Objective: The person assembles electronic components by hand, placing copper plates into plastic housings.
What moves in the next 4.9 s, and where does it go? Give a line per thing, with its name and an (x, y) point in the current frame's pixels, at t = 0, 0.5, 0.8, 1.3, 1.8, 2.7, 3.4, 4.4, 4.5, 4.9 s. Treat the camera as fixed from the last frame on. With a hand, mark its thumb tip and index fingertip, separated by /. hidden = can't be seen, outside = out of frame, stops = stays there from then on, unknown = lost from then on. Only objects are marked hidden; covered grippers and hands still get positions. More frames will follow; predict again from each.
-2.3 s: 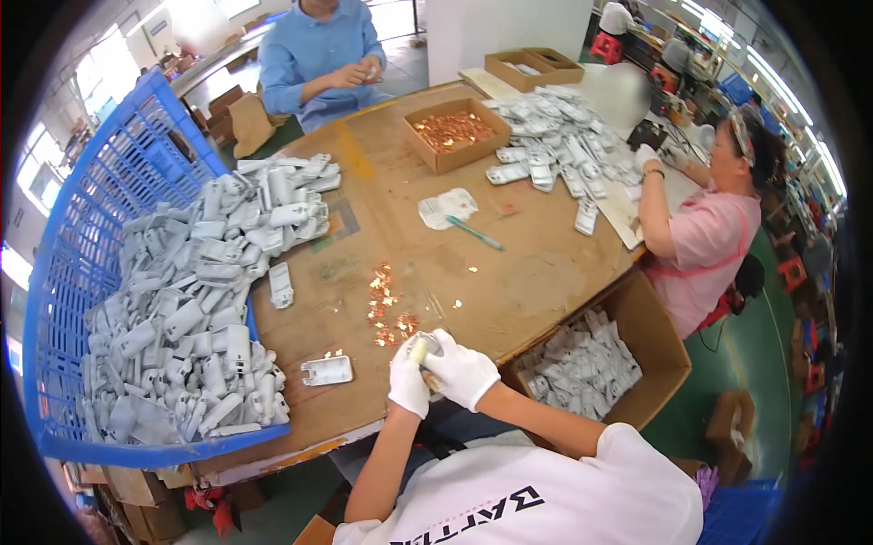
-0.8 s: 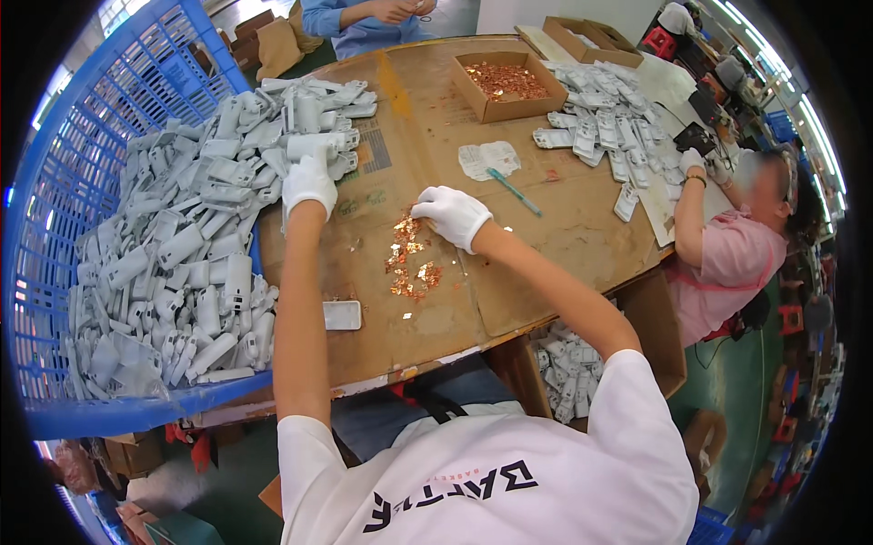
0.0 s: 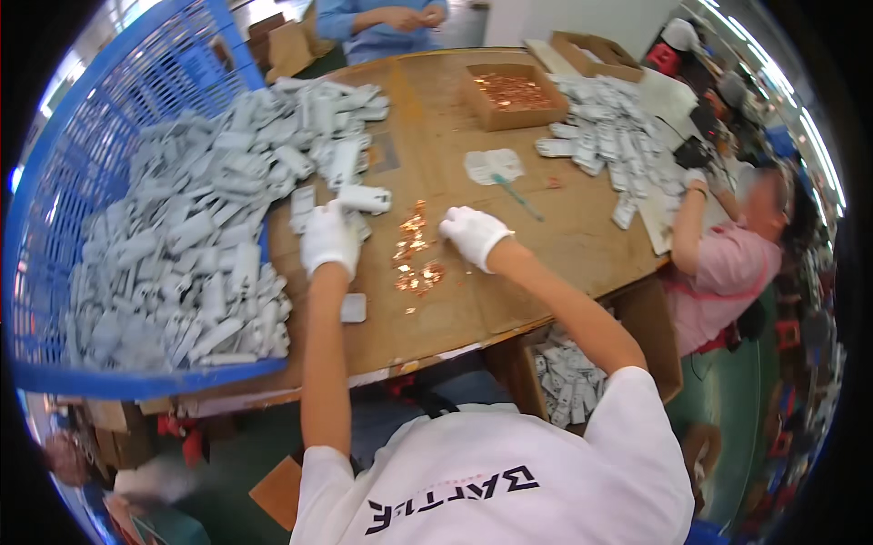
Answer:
white plastic housing: hidden (322, 213) (386, 231) (421, 256) (456, 368) (420, 371) (404, 330) (414, 320) (415, 319) (427, 302)
small copper plate: (445, 226) (451, 229) (389, 216) (423, 240) hidden hidden hidden hidden hidden hidden
left hand: (347, 227)/(340, 215) (337, 219)/(314, 203) (391, 232)/(374, 211) (422, 265)/(407, 241) (451, 371)/(449, 347) (406, 358)/(411, 347) (391, 323)/(391, 295) (394, 314)/(405, 289) (394, 312)/(403, 288) (412, 290)/(419, 270)
right hand: (450, 242)/(443, 238) (459, 238)/(453, 229) (397, 223)/(392, 211) (429, 250)/(437, 241) (462, 363)/(455, 350) (427, 390)/(427, 346) (419, 355)/(404, 323) (422, 353)/(407, 323) (420, 352)/(407, 322) (432, 334)/(428, 304)

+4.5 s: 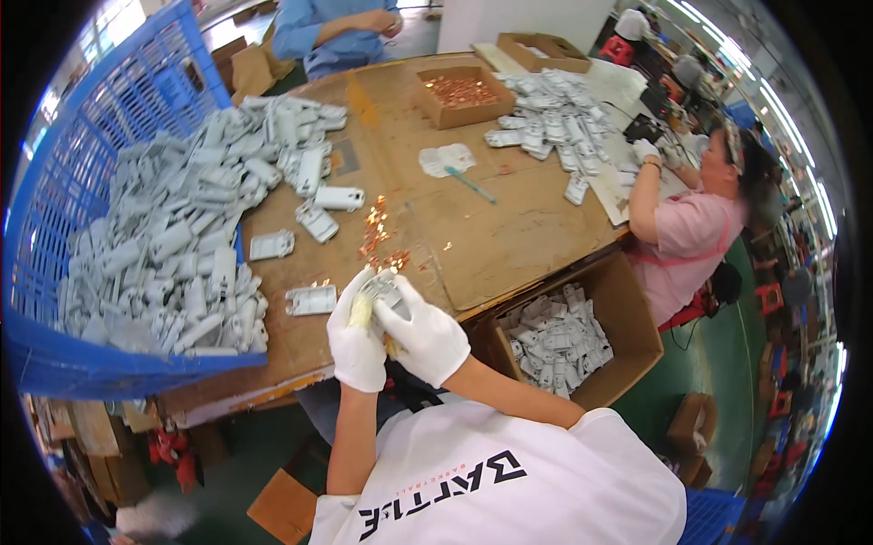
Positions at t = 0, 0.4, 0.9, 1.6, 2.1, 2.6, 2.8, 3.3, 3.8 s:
white plastic housing: (383, 300) (394, 284) (406, 278) (430, 246) (437, 240) (441, 244) (433, 250) (437, 236) (528, 128)
left hand: (362, 294)/(370, 271) (378, 273)/(384, 255) (391, 265)/(398, 249) (420, 240)/(422, 228) (424, 235)/(426, 223) (441, 232)/(452, 228) (430, 238)/(443, 239) (433, 221)/(444, 234) (347, 348)/(352, 337)
right hand: (392, 334)/(376, 303) (402, 315)/(395, 285) (411, 308)/(403, 280) (435, 271)/(430, 246) (444, 263)/(435, 245) (452, 263)/(441, 244) (442, 272)/(431, 254) (453, 253)/(440, 243) (531, 133)/(526, 127)

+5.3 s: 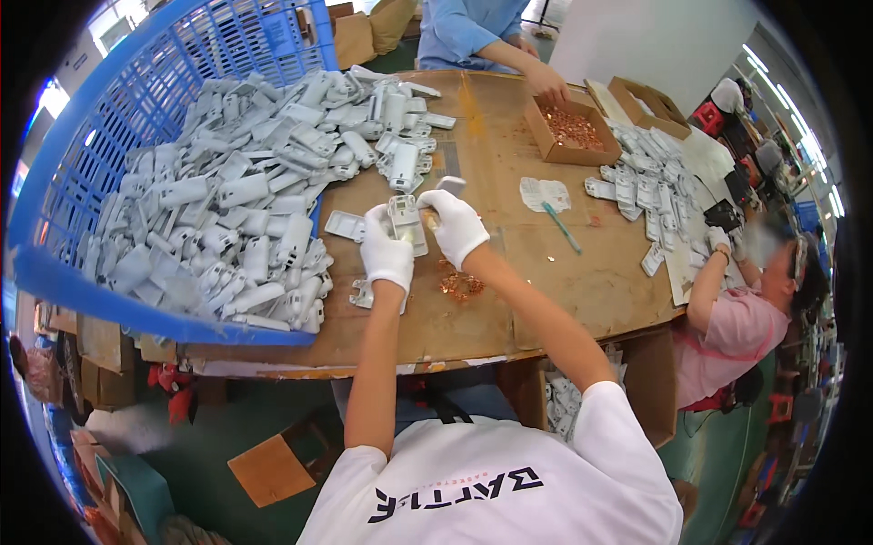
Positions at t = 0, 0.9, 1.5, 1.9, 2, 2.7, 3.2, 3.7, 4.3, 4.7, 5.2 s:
white plastic housing: (346, 226) (346, 226) (346, 226) (346, 226) (346, 226) (346, 226) (346, 226) (346, 226) (346, 226) (392, 230) (395, 233)
white plastic housing: (406, 222) (436, 251) (460, 263) (467, 239) (469, 235) (468, 250) (464, 257) (469, 255) (610, 191) hidden hidden
small copper plate: (423, 210) (435, 234) (461, 249) hidden hidden hidden hidden hidden hidden hidden hidden
left hand: (405, 226)/(388, 211) (445, 258)/(429, 236) (453, 249)/(455, 240) (458, 229)/(457, 224) (459, 223)/(456, 218) (464, 238)/(457, 228) (458, 251)/(456, 237) (462, 265)/(463, 232) (408, 222)/(401, 200) (382, 243)/(378, 232) (393, 243)/(380, 234)
right hand: (422, 216)/(420, 204) (438, 243)/(437, 231) (471, 253)/(468, 244) (471, 245)/(471, 216) (472, 249)/(475, 212) (476, 280)/(481, 244) (469, 284)/(472, 250) (469, 285)/(465, 252) (597, 198)/(605, 188) (489, 220)/(479, 214) (493, 222)/(482, 221)

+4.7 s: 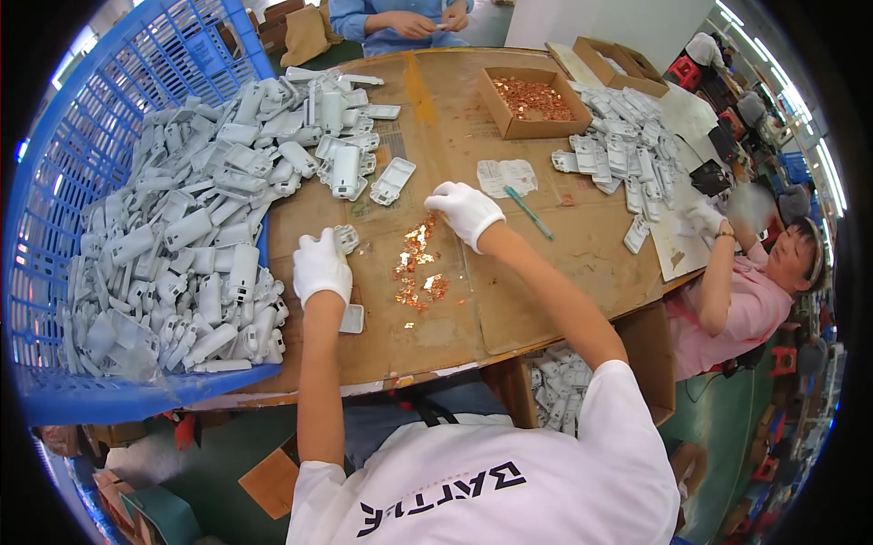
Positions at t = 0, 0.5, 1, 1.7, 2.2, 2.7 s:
white plastic housing: (341, 241) (344, 245) (354, 259) (369, 259) (380, 258) (377, 253)
small copper plate: hidden hidden hidden (427, 207) (423, 215) (385, 234)
left hand: (336, 254)/(330, 243) (347, 252)/(332, 244) (361, 262)/(341, 212) (380, 261)/(362, 229) (386, 257)/(363, 224) (392, 246)/(376, 225)
right hand: (448, 212)/(436, 207) (454, 211)/(443, 211) (441, 214)/(430, 214) (437, 208)/(424, 208) (434, 218)/(427, 215) (394, 241)/(386, 229)

